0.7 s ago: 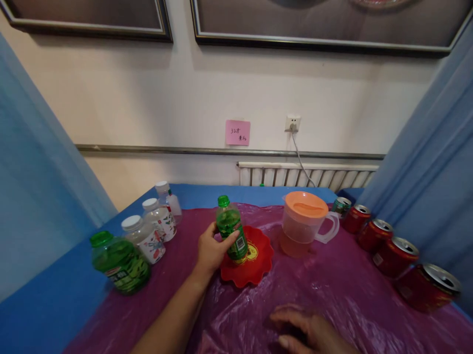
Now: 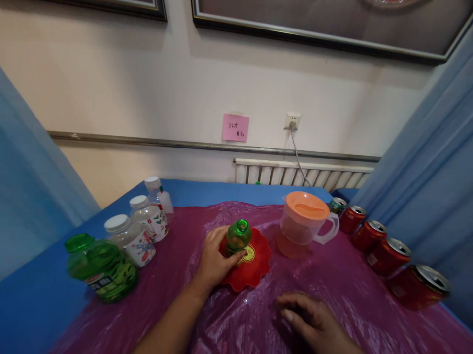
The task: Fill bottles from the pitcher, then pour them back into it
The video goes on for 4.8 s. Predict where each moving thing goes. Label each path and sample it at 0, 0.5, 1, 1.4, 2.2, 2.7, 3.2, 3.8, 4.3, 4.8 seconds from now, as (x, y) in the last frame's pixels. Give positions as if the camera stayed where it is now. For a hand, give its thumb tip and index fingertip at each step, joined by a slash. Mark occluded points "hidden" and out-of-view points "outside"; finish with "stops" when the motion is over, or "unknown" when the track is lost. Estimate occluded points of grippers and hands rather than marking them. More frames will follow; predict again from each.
clear pitcher with orange lid: (303, 223) (303, 223) (303, 223) (303, 224) (304, 225) (298, 217) (292, 214) stops
right hand: (284, 313)/(275, 308) (292, 308)/(283, 304) (338, 229)/(344, 224) (332, 219)/(326, 226) (328, 195)/(335, 209) (310, 181)/(329, 195) (297, 179)/(320, 190) (292, 177)/(319, 188) (287, 179)/(317, 187) (288, 178)/(313, 185)

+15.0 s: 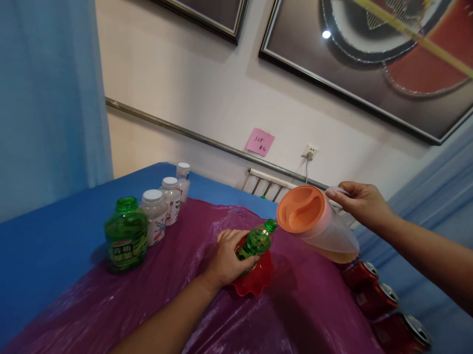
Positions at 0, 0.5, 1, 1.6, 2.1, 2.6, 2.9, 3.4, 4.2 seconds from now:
green plastic bottle: (256, 244) (257, 244) (256, 244) (256, 244) (254, 244) (248, 235) (248, 234) (260, 245) (264, 249)
clear pitcher with orange lid: (317, 224) (317, 223) (317, 224) (317, 223) (307, 233) (302, 233) (305, 230) stops
left hand: (256, 257)/(252, 236) (257, 258)/(253, 236) (256, 258)/(253, 236) (256, 258)/(253, 236) (253, 253)/(249, 232) (251, 242)/(242, 225) (252, 237)/(242, 226) (259, 257)/(253, 232) (265, 264)/(258, 237)
right hand: (324, 192)/(343, 204) (323, 191)/(344, 204) (324, 192)/(344, 205) (324, 193)/(342, 206) (335, 211)/(337, 228) (328, 232)/(324, 246) (347, 243)/(343, 243) (273, 268)/(280, 237) (260, 268)/(267, 240)

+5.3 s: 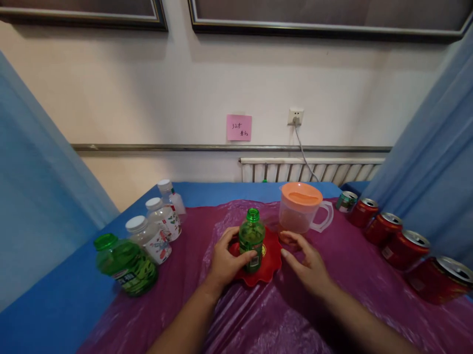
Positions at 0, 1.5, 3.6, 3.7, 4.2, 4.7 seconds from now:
green plastic bottle: (251, 241) (334, 188) (327, 193) stops
green plastic bottle: (126, 265) (126, 265) (247, 216) (262, 216) (253, 239) (251, 237)
left hand: (256, 251)/(246, 231) (248, 240)/(246, 233) (231, 232)/(229, 227) (222, 228)/(221, 222) (257, 251)/(249, 229) (251, 246)/(243, 226)
right hand: (283, 250)/(282, 235) (324, 195)/(338, 193) (251, 193)/(260, 191) (268, 199)/(278, 195) (252, 229)/(259, 218) (323, 205)/(323, 208)

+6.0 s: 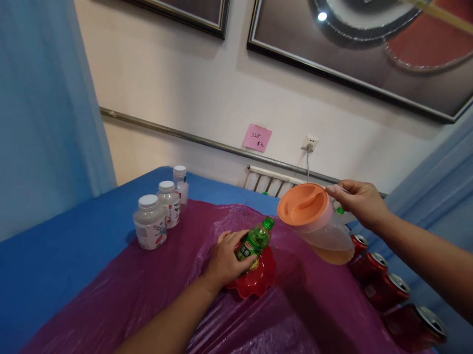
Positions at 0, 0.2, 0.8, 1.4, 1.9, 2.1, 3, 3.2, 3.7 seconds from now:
right hand: (324, 188)/(337, 202) (320, 188)/(336, 200) (314, 187)/(332, 197) (316, 186)/(333, 196) (316, 184)/(337, 195) (316, 184)/(339, 195) (321, 181)/(344, 193) stops

